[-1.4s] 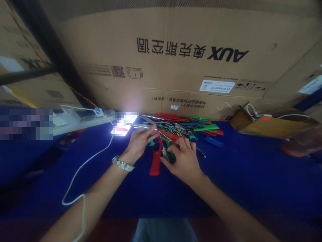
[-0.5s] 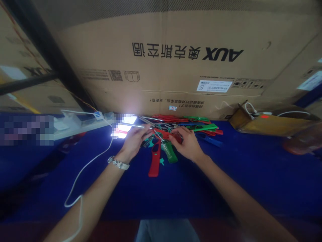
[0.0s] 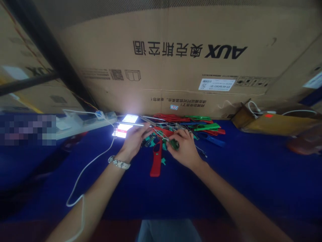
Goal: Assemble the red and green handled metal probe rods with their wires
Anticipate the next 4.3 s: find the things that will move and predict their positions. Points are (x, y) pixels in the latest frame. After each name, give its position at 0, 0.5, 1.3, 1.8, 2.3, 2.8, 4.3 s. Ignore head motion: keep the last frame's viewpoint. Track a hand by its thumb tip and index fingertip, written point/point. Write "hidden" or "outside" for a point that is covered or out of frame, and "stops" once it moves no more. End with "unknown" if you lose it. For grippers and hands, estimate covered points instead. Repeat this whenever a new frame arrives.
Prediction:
red plastic handle shell with wiring: (165, 132) (165, 134) (165, 134) (166, 134) (168, 137) (168, 137) (167, 139)
green plastic handle shell: (173, 144) (174, 152) stops
left hand: (151, 124)/(149, 126) (150, 123)/(148, 125) (149, 124)/(148, 124) (149, 123)/(148, 124) (149, 124)/(149, 124) (153, 126)/(153, 126) (153, 125)/(159, 122)
right hand: (168, 142)/(169, 142) (176, 136)/(173, 133) (172, 135)/(170, 130) (171, 138)/(169, 133) (172, 137)/(173, 132) (172, 136)/(171, 134) (170, 137)/(171, 136)

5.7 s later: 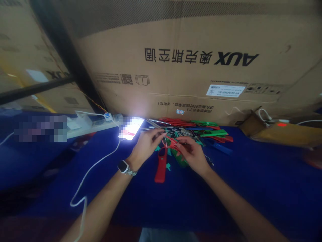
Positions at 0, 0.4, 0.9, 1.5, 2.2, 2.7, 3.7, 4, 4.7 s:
left hand: (166, 135)/(166, 133) (167, 133)/(164, 134) (163, 134)/(164, 126) (163, 133)/(161, 121) (161, 131)/(163, 119) (161, 139)/(167, 118) (165, 143)/(165, 142) (164, 143)/(162, 149) (165, 143)/(168, 141)

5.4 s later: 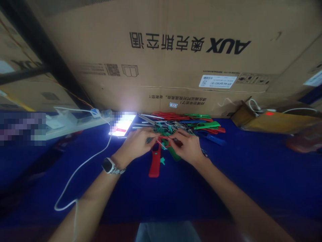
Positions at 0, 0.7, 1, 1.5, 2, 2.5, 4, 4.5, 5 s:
left hand: (156, 137)/(161, 135) (159, 137)/(162, 137) (159, 138)/(165, 136) (158, 140)/(157, 140) (154, 142)/(161, 138) (154, 135)/(149, 148) (157, 138)/(156, 136) (158, 140)/(159, 144) (156, 137)/(155, 145)

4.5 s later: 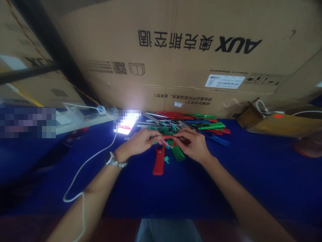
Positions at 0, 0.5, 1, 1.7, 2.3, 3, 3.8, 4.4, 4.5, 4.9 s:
left hand: (162, 138)/(163, 143) (160, 135)/(159, 143) (162, 138)/(160, 146) (161, 135)/(158, 144) (161, 134)/(158, 143) (161, 135)/(158, 144) (161, 136)/(157, 145) (162, 139)/(158, 148) stops
right hand: (176, 138)/(174, 138) (171, 142)/(172, 142) (175, 136)/(176, 138) (178, 137)/(181, 136) (172, 139)/(173, 139) (179, 136)/(180, 137) (171, 138)/(172, 138) (171, 138)/(173, 139) (171, 137)/(174, 140) (171, 139)/(175, 136)

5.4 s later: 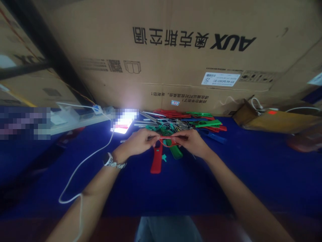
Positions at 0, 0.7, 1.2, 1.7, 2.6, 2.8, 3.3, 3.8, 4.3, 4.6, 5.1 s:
left hand: (159, 138)/(156, 146) (160, 143)/(159, 144) (157, 142)/(155, 139) (162, 135)/(150, 141) (161, 136)/(161, 136) (162, 137)/(161, 133) (161, 137)/(160, 136) (160, 137)/(160, 136) (161, 137)/(162, 135) (161, 136)/(162, 134) (163, 135)/(161, 131)

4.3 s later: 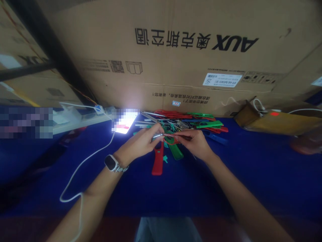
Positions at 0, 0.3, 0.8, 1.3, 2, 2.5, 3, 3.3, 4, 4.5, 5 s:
red plastic handle shell with wiring: (172, 137) (172, 137) (172, 138) (171, 137) (169, 140) (168, 134) (170, 133) (170, 133) (162, 125) (160, 123) (164, 124)
metal probe rod: (156, 136) (156, 136) (156, 136) (154, 137) (149, 138) (144, 136) (143, 135) (143, 135) hidden hidden hidden
left hand: (162, 138)/(163, 136) (162, 137)/(163, 135) (164, 136)/(162, 132) (159, 135)/(160, 128) (162, 142)/(162, 144) (157, 136)/(154, 141) (156, 136)/(153, 142) (155, 136)/(152, 142) (146, 131)/(143, 136) (141, 129)/(141, 134) (148, 130)/(145, 136)
right hand: (176, 137)/(172, 135) (176, 137)/(173, 135) (176, 137)/(172, 135) (175, 137)/(172, 135) (174, 139)/(170, 137) (179, 128)/(176, 125) (181, 127)/(179, 128) (179, 127)/(178, 127) (157, 143)/(158, 146) (145, 143)/(143, 142) (163, 138)/(162, 136)

